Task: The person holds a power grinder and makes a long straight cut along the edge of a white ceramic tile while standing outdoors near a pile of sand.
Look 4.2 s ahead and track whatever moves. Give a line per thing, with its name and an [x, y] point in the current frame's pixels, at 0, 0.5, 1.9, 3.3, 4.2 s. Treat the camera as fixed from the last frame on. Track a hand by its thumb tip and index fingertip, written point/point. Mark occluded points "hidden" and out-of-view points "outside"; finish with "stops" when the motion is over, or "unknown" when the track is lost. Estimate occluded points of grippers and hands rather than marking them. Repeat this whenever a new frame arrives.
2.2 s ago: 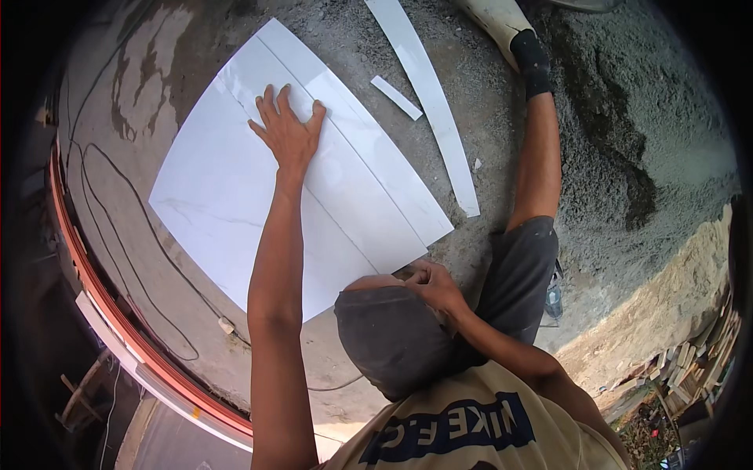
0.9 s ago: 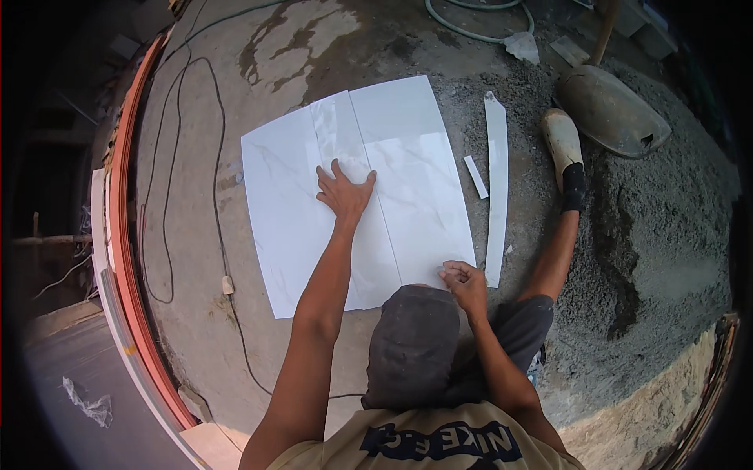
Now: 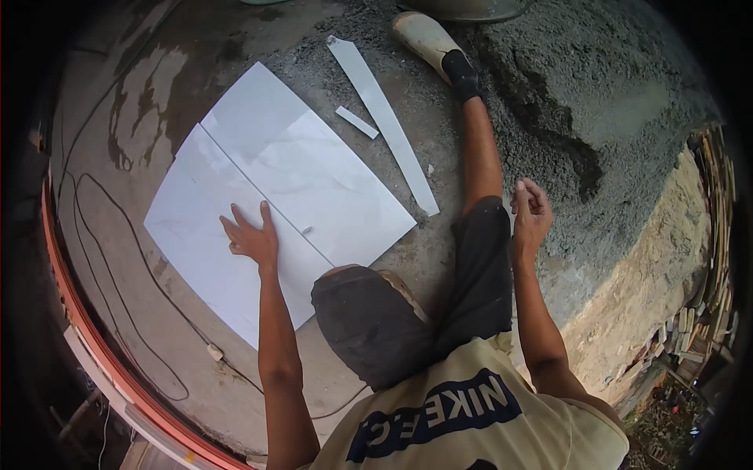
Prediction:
teal angle grinder: [519, 269] [518, 266] [639, 179] hidden [614, 112]
left hand: [266, 206]/[233, 208] [247, 212]/[222, 210] [66, 266]/[68, 259] unknown
right hand: [523, 184]/[521, 182] [506, 278]/[535, 269] [640, 221]/[642, 198] unknown

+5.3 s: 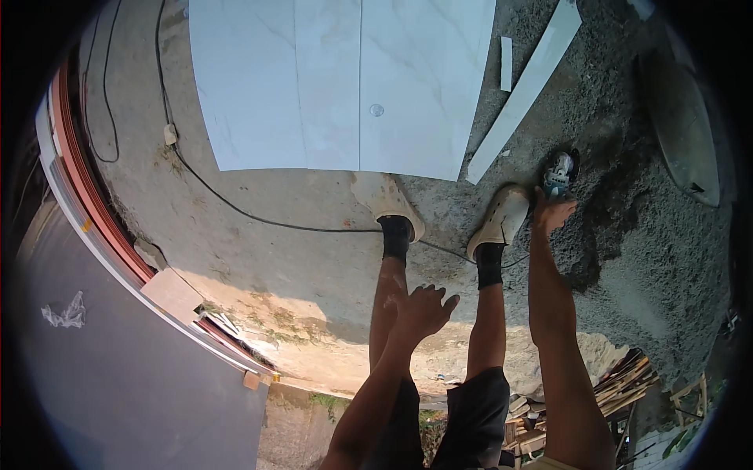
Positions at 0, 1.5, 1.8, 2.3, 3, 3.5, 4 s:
wide white tile strip: [331, 65] [372, 27] [405, 30] [459, 59] [562, 39] [546, 66] [546, 66]
small white disc: [376, 110] [309, 232] [313, 225] [347, 208] [398, 192] [452, 198] hidden
left hand: [450, 302]/[440, 291] [292, 242]/[310, 228] [297, 237]/[312, 220] [335, 224]/[345, 205] [394, 200]/[399, 187] [452, 198]/[451, 201] [429, 198]/[424, 188]
right hand: [540, 187]/[570, 196] [326, 123]/[377, 91] [384, 129]/[442, 87] [465, 204]/[524, 141] [509, 96]/[563, 95] [471, 189]/[469, 174] [539, 118]/[544, 121]

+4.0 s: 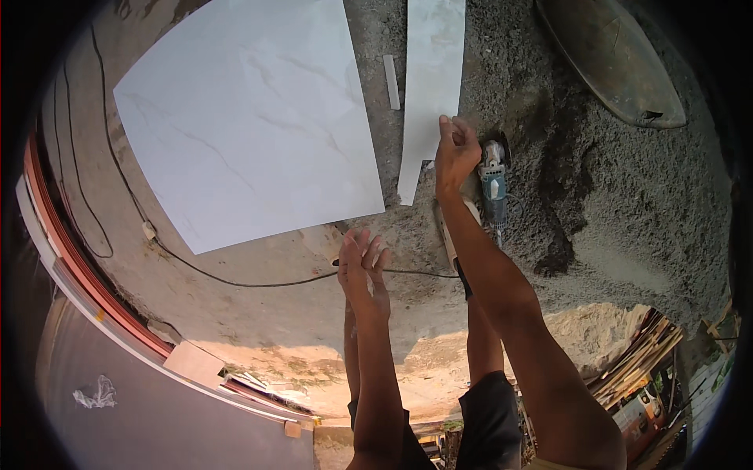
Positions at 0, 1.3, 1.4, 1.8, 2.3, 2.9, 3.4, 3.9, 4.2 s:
teal angle grinder: [494, 186] [494, 186] [494, 186] [494, 186] [494, 186] [494, 186] [494, 186] [500, 179] [537, 224]
large white marbled tile: [256, 120] [244, 111] [243, 113] [247, 119] [258, 135] [258, 136] [257, 140] [242, 119] [242, 119]
left hand: [348, 244]/[352, 231] [360, 231]/[357, 221] [362, 228]/[354, 221] [279, 246]/[295, 230] [275, 231]/[297, 199] [288, 215]/[301, 196] [289, 219]/[303, 197] [343, 245]/[351, 238] [346, 279]/[349, 272]
right hand: [445, 121]/[455, 121] [354, 151]/[362, 138] [353, 155]/[361, 140] [365, 158]/[364, 152] [367, 163]/[366, 162] [388, 121]/[382, 124] [426, 87]/[412, 83] [486, 195]/[513, 189] [523, 246]/[543, 235]

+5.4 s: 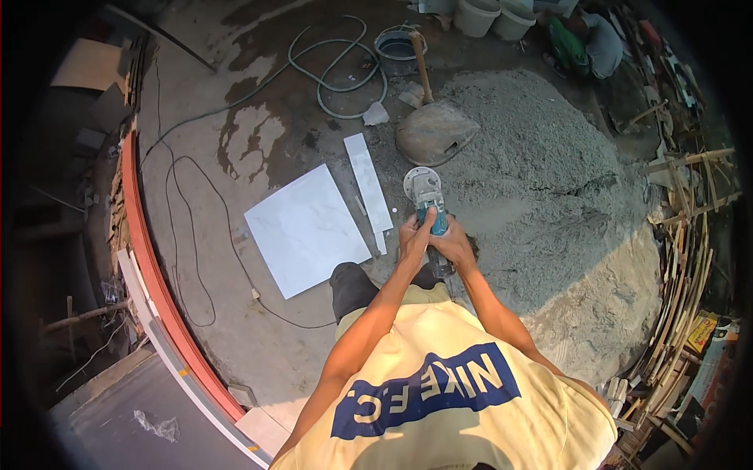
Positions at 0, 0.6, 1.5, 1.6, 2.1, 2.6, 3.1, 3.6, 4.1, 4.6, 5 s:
teal angle grinder: [432, 214] [452, 202] [479, 186] [473, 170] [402, 124] [353, 159] [350, 165] [345, 165] [340, 167] stops
left hand: [433, 210]/[434, 214] [453, 193]/[456, 210] [483, 233]/[452, 203] [449, 230]/[436, 215] [350, 274]/[351, 271] [343, 228]/[343, 230] [340, 189]/[345, 193] [336, 174]/[340, 178] [342, 167]/[342, 175] stops
right hand: [424, 235]/[432, 226] [448, 220]/[449, 212] [469, 197]/[469, 195] [462, 182]/[461, 180] [393, 131]/[402, 136] [350, 168]/[353, 170] [343, 171]/[348, 172] [339, 170]/[342, 170] stops

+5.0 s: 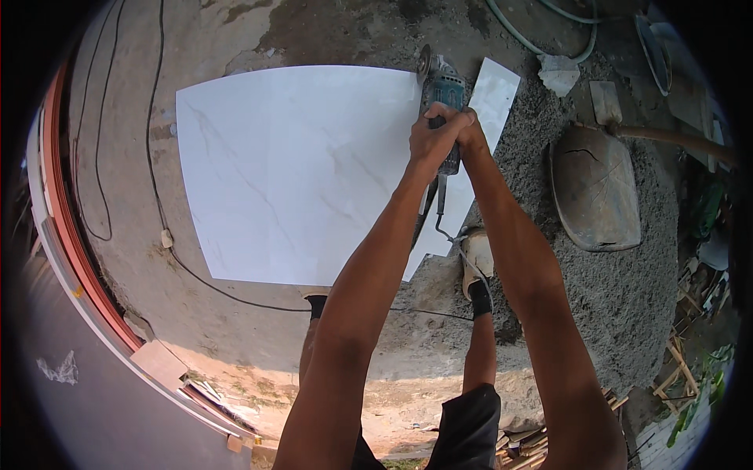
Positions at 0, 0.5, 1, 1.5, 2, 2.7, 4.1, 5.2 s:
teal angle grinder: [444, 99] [443, 98] [442, 100] [442, 111] [439, 121] [438, 140] [428, 187] [425, 211]
left hand: [468, 119]/[448, 118] [464, 118]/[446, 118] [464, 120]/[448, 121] [463, 132]/[446, 131] [460, 145]/[445, 143] [455, 165]/[444, 164] [441, 211]/[432, 211] [436, 238]/[429, 234]
right hand: [434, 110]/[432, 116] [433, 111]/[431, 116] [434, 113]/[432, 118] [431, 124]/[430, 129] [431, 132]/[431, 139] [430, 151]/[431, 155] [418, 199]/[418, 202] [416, 225]/[422, 221]

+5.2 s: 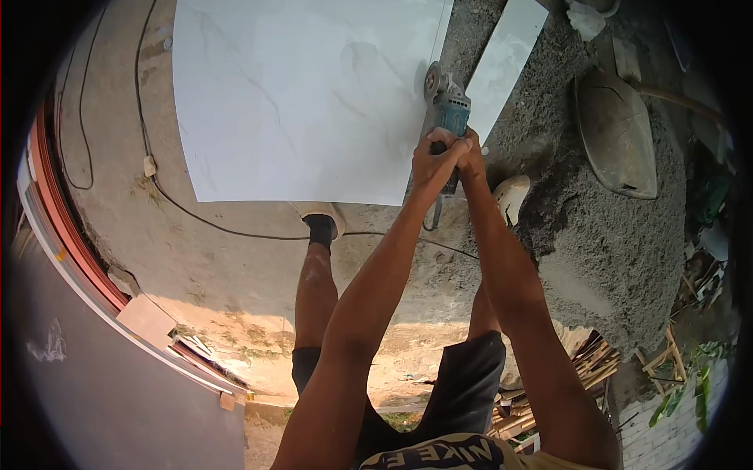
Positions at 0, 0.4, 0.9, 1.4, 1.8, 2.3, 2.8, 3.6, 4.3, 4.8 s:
teal angle grinder: [451, 117] [446, 127] [444, 146] [439, 165] [436, 175] [430, 189] [426, 201] [418, 226] [412, 253] [406, 251]
left hand: [467, 143]/[456, 142] [464, 152]/[451, 149] [459, 171]/[446, 166] [453, 189]/[443, 187] [450, 199]/[441, 197] [442, 214]/[433, 213] [438, 227]/[429, 225] [429, 249]/[420, 252] [421, 274]/[418, 268] [414, 272]/[407, 261]
right hand: [439, 134]/[444, 133] [438, 141]/[437, 141] [433, 159]/[435, 158] [428, 179]/[431, 174] [426, 188]/[428, 185] [419, 205]/[424, 201] [417, 215]/[422, 212] [408, 239]/[415, 235] [403, 265]/[411, 257] [394, 262]/[404, 255]

